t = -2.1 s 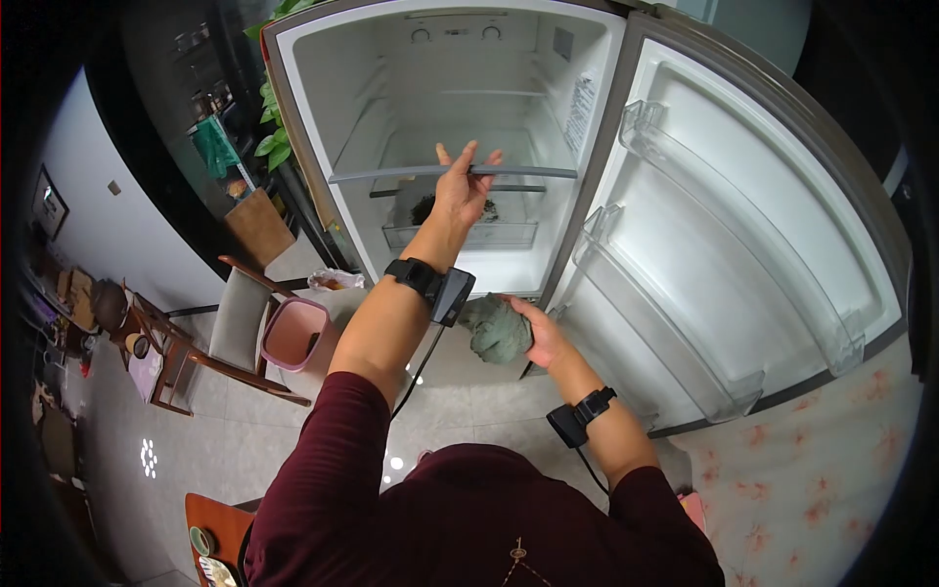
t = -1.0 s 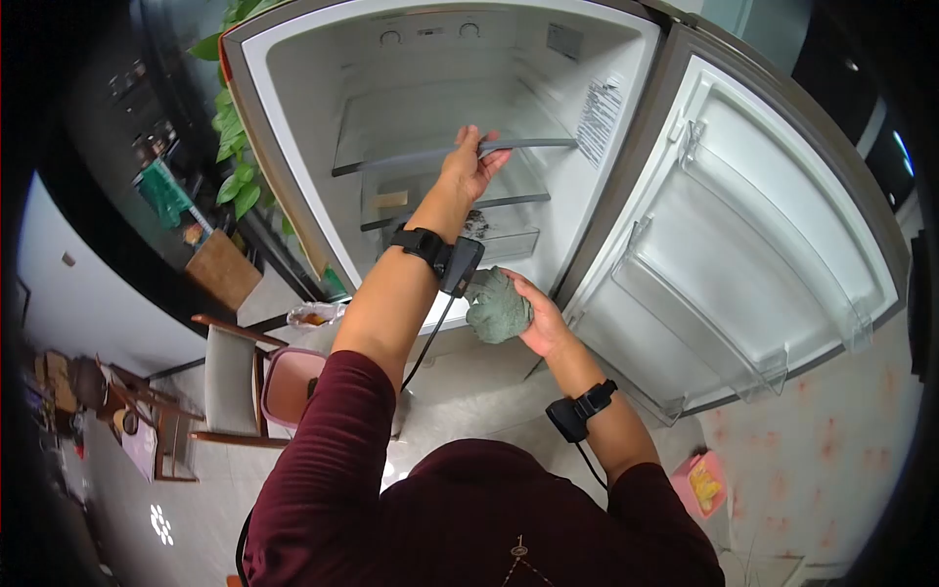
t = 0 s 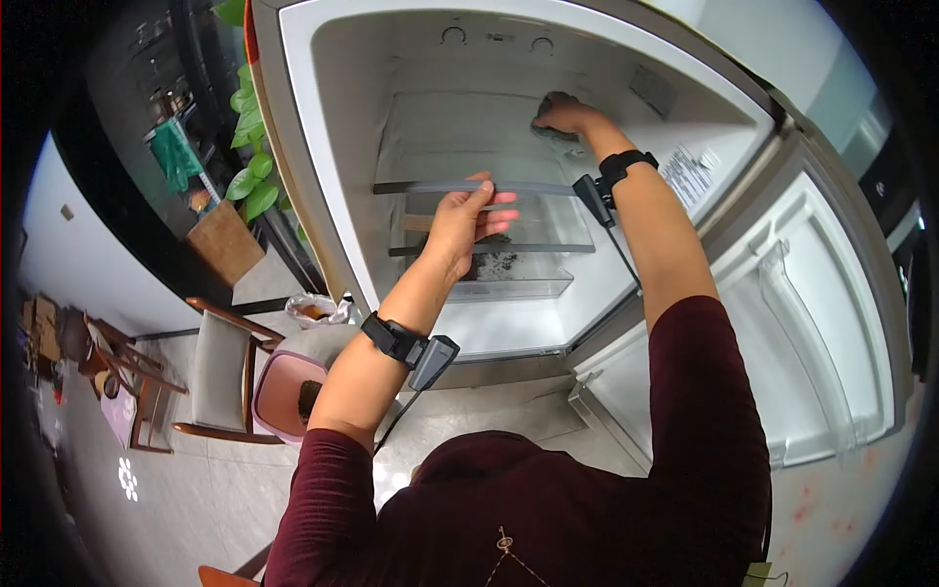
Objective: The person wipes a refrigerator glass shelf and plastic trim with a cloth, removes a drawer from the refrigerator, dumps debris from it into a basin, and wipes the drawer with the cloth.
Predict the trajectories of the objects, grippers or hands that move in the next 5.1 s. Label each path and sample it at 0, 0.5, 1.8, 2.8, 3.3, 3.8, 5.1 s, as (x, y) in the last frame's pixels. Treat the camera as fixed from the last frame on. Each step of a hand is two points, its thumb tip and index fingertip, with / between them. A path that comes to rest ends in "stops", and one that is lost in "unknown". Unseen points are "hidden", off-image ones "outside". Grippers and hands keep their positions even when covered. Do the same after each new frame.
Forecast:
green cloth: (553, 119) (515, 110) (542, 237) (510, 319) (506, 319) (513, 352) (514, 380)
glass shelf with gray trim: (477, 144) (461, 146) (499, 137) (605, 177) stops
clear plastic drawer: (491, 273) (491, 273) (491, 273) (491, 273) (482, 276) (488, 303) (485, 321)
pile of dark debris: (484, 261) (484, 261) (484, 261) (484, 261) (465, 264) (473, 290) (471, 319)
left hand: (487, 182)/(490, 177) (487, 184)/(488, 178) (444, 183)/(458, 192) (434, 314)/(438, 318) (426, 321)/(431, 327) (434, 320)/(431, 343) (450, 346)/(467, 364)
right hand: (542, 118)/(546, 91) (520, 117)/(494, 103) (561, 232)/(536, 205) (513, 307)/(516, 269) (505, 307)/(506, 287) (511, 341)/(514, 320) (514, 371)/(521, 347)

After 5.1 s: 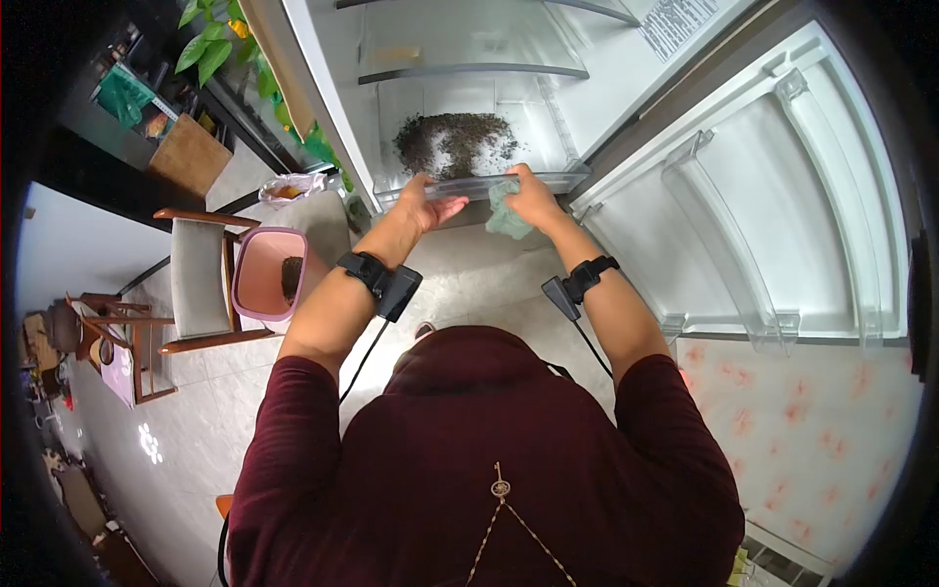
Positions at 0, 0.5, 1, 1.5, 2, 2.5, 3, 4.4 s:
green cloth: (506, 210) (512, 208) (515, 232) (522, 255) (524, 265) (534, 296) (563, 329) (480, 304)
clear plastic drawer: (469, 147) (492, 146) (493, 161) (497, 176) (502, 191) (512, 213) (516, 239) (347, 362)
pile of dark debris: (453, 142) (474, 143) (478, 163) (483, 179) (484, 187) (495, 214) (499, 247) (335, 379)
left hand: (432, 178)/(453, 199) (426, 173)/(447, 190) (431, 179)/(442, 210) (443, 214)/(453, 223) (443, 216)/(449, 220) (445, 251)/(446, 257) (458, 292)/(463, 299) (346, 422)/(350, 416)
right hand: (506, 199)/(511, 174) (512, 195)/(516, 171) (515, 223)/(518, 193) (529, 249)/(520, 213) (531, 259)/(526, 220) (546, 292)/(527, 251) (574, 324)/(530, 288) (479, 293)/(469, 290)

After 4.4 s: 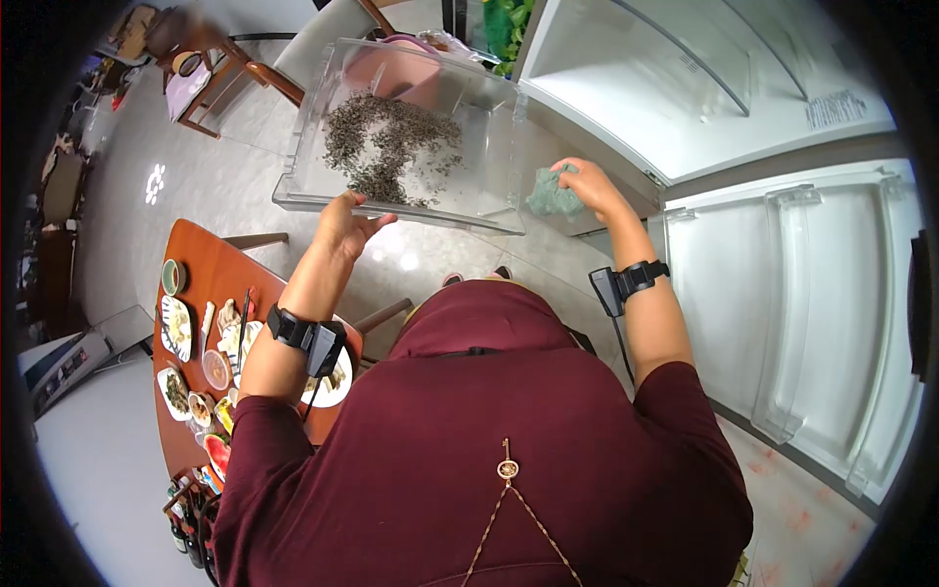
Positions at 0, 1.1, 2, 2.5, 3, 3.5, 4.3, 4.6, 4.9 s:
green cloth: (552, 192) (418, 159) (362, 118) (355, 110) (347, 104) (348, 109) (349, 119) (361, 110) (355, 106)
clear plastic drawer: (411, 139) (312, 108) (284, 46) (310, 24) (329, 10) (340, 7) (341, 13) (342, 8) (332, 13)
pile of dark debris: (387, 144) (375, 136) (337, 106) (344, 99) (403, 99) stops
left hand: (357, 194)/(363, 199) (252, 150)/(253, 167) (262, 24)/(209, 55) outside outside outside outside outside outside
right hand: (559, 180)/(551, 176) (406, 147)/(406, 131) (342, 101)/(343, 115) (340, 91)/(340, 103) (338, 87)/(334, 95) (340, 88)/(334, 99) (340, 96)/(332, 104) (347, 89)/(341, 96) (343, 89)/(338, 99)

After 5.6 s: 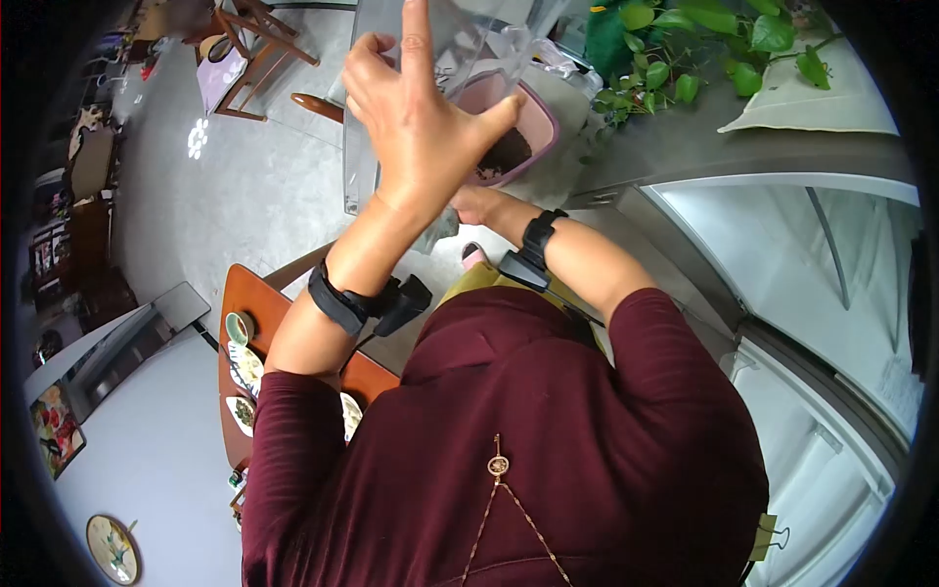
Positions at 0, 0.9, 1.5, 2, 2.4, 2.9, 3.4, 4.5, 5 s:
green cloth: (437, 227) (467, 222) (530, 207) (558, 198) (589, 208) (513, 115) (471, 118) (493, 123) (459, 133)
clear plastic drawer: (440, 88) (396, 112) (432, 109) (454, 120) (466, 127) (461, 130) (455, 133) stops
left hand: (507, 97)/outside (372, 100)/(271, 87) (334, 147)/(317, 148) (378, 169)/(377, 165) (397, 176)/(401, 177) (394, 174)/(397, 179) (396, 175)/(395, 184) (395, 174)/(381, 191) (393, 173)/(381, 189)
right hand: (408, 180)/(395, 187) (453, 193)/(449, 201) (522, 183)/(542, 174) (553, 173)/(568, 165) (556, 175)/(582, 173) (481, 90)/(492, 90) (474, 130)/(463, 105) (502, 117)/(487, 120) (475, 141)/(455, 134)

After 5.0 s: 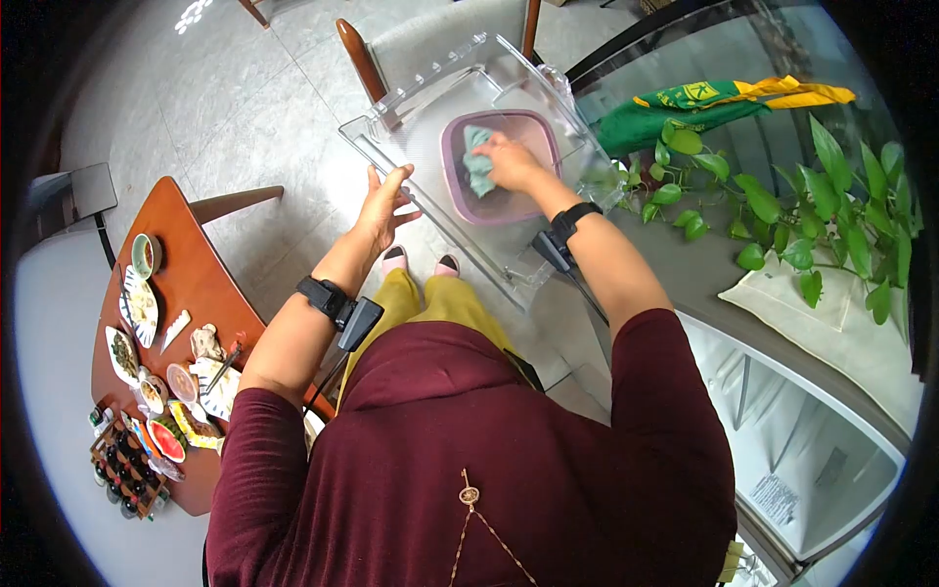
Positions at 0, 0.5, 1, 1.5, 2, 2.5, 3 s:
green cloth: (480, 158) (468, 92) (425, 158) (409, 144) (481, 148) (459, 174) (516, 211)
left hand: (411, 172)/(373, 174) (413, 175)/(372, 176) (410, 173)/(372, 176) (407, 167)/(393, 169) (404, 162)/(391, 169) (407, 165)/(377, 171) (406, 165)/(380, 168)
right hand: (491, 174)/(475, 156) (461, 96)/(489, 72) (437, 172)/(407, 169) (413, 157)/(390, 145) (503, 154)/(478, 143) (481, 169)/(452, 157) (529, 216)/(528, 194)

